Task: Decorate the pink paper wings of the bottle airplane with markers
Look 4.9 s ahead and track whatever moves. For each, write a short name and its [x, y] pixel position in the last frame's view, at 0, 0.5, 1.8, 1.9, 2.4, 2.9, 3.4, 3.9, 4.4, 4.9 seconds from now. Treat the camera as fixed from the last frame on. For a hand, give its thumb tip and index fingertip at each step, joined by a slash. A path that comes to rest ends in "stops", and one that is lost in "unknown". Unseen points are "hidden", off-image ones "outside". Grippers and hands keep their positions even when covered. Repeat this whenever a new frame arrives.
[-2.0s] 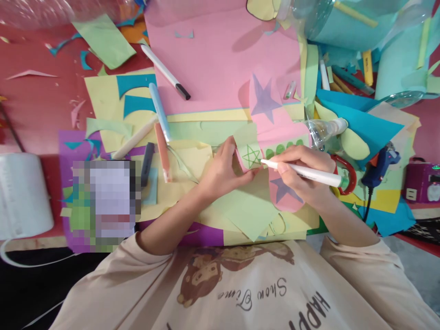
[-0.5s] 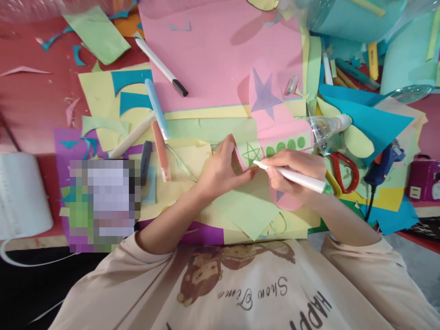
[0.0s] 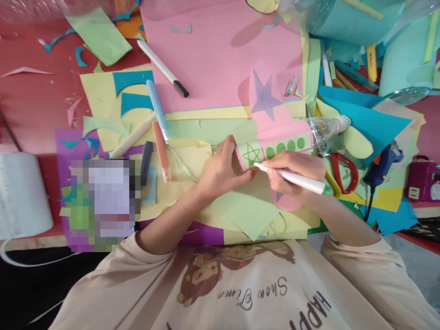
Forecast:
white marker with green tip: [293, 178] [306, 172] [295, 171] stops
left hand: [253, 168]/[236, 157] [252, 170]/[256, 141] [251, 171]/[255, 141] [251, 171]/[255, 140] [251, 170]/[255, 141] [252, 170]/[255, 140] [251, 171]/[247, 149] stops
right hand: [267, 172]/[265, 176] [277, 167]/[273, 166] [270, 168]/[266, 167] [271, 168]/[267, 167] [271, 166]/[267, 168] [271, 166]/[268, 164] [272, 166]/[269, 163] [272, 165]/[270, 166] [273, 165]/[272, 170] [274, 163]/[269, 165]

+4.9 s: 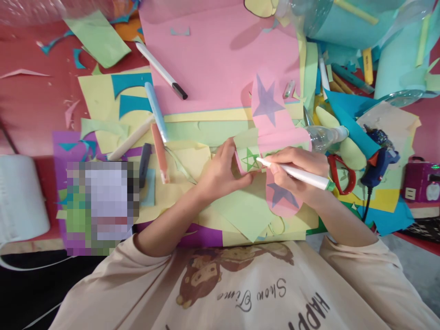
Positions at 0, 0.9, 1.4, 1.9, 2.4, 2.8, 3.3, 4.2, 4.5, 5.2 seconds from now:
left hand: [250, 173]/[245, 153] [252, 172]/[242, 156] [252, 173]/[242, 156] [251, 172]/[244, 155] [250, 173]/[245, 152] [251, 173]/[247, 149] [251, 172]/[244, 152] [251, 171]/[239, 155] [248, 172]/[237, 157] [249, 172]/[241, 155]
right hand: [272, 165]/[267, 167] [266, 170]/[261, 167] [266, 170]/[262, 166] [265, 173]/[262, 174] [267, 172]/[263, 174] [267, 171]/[263, 175] [267, 171]/[264, 173] [269, 169]/[267, 171] [268, 169]/[265, 169] [268, 168]/[263, 166]

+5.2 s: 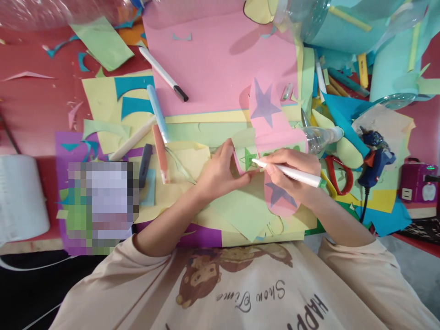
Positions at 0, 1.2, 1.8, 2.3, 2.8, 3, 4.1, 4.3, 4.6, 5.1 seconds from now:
white marker with green tip: [289, 172] [280, 176] [283, 176] [282, 176] [279, 176] [279, 177] [298, 171] [291, 174] stops
left hand: [248, 172]/[240, 156] [252, 174]/[246, 148] [251, 174]/[247, 147] [251, 175]/[247, 145] [251, 174]/[247, 147] [252, 174]/[247, 149] [250, 171]/[233, 159] stops
right hand: [267, 167]/[262, 166] [261, 176]/[256, 174] [261, 174]/[257, 171] [261, 174]/[256, 172] [259, 177]/[255, 171] [260, 175]/[256, 173] [277, 166]/[271, 162] [267, 170]/[264, 171] stops

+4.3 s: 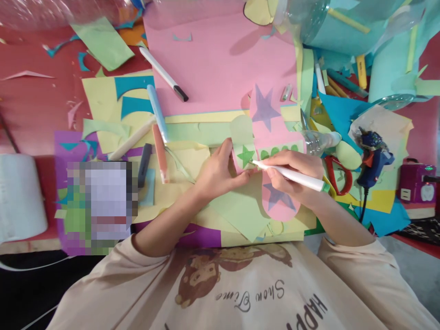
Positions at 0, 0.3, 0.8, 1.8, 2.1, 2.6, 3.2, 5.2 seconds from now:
bottle airplane with pink paper wings: [278, 148] [278, 148] [278, 149] [278, 149] [278, 150] [277, 150] [260, 129] [250, 105]
white marker with green tip: [290, 174] [287, 175] [289, 175] [290, 174] [289, 173] [296, 176] [310, 164] [308, 133]
left hand: [249, 171]/[231, 159] [247, 171]/[230, 160] [250, 172]/[231, 160] [252, 171]/[233, 159] [253, 171]/[231, 160] [250, 170]/[231, 158] [233, 156]/[210, 142] [223, 148]/[223, 144]
right hand: [267, 170]/[263, 170] [264, 172]/[261, 172] [266, 171]/[262, 173] [266, 171]/[263, 171] [266, 171]/[264, 171] [272, 168]/[267, 170] [289, 173]/[297, 146] [286, 134]/[294, 112]

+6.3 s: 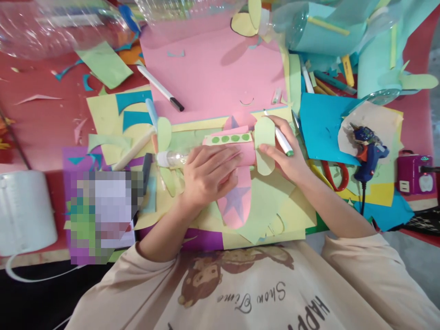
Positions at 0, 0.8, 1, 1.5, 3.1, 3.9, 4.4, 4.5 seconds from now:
white marker with green tip: [280, 136] [334, 128] [328, 139] [293, 163] [311, 157] [290, 144] stops
left hand: [231, 167]/[249, 160] [228, 160]/[244, 153] [228, 159]/[241, 154] [231, 162]/[239, 155] [229, 161]/[242, 155] [111, 185]/[106, 153] [174, 175]/[180, 146] [206, 173]/[211, 149]
right hand: [260, 148]/[262, 121] [320, 126]/[309, 109] [314, 141]/[305, 121] [272, 161]/[272, 160] [286, 149]/[288, 154] [267, 154]/[273, 124] stops

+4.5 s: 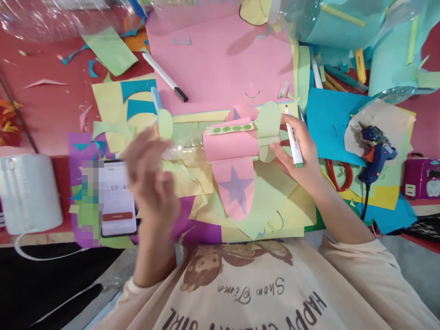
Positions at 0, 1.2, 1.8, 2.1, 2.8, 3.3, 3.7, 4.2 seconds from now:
white marker with green tip: [294, 140] [287, 165] [309, 161] [308, 159] [305, 163] [294, 172] [290, 174] [305, 166]
left hand: [207, 165]/[214, 140] [239, 160]/[251, 147] [238, 161]/[253, 145] [238, 161]/[253, 144] [237, 160]/[252, 145] [239, 160]/[253, 146] [237, 161]/[252, 145] [237, 163]/[250, 155]
right hand: [270, 148]/[276, 118] [267, 158]/[266, 155] [285, 147]/[288, 155] [286, 145]/[288, 153] [283, 148]/[288, 157] [272, 158]/[275, 164] [266, 161]/[270, 167] [278, 159]/[282, 159]

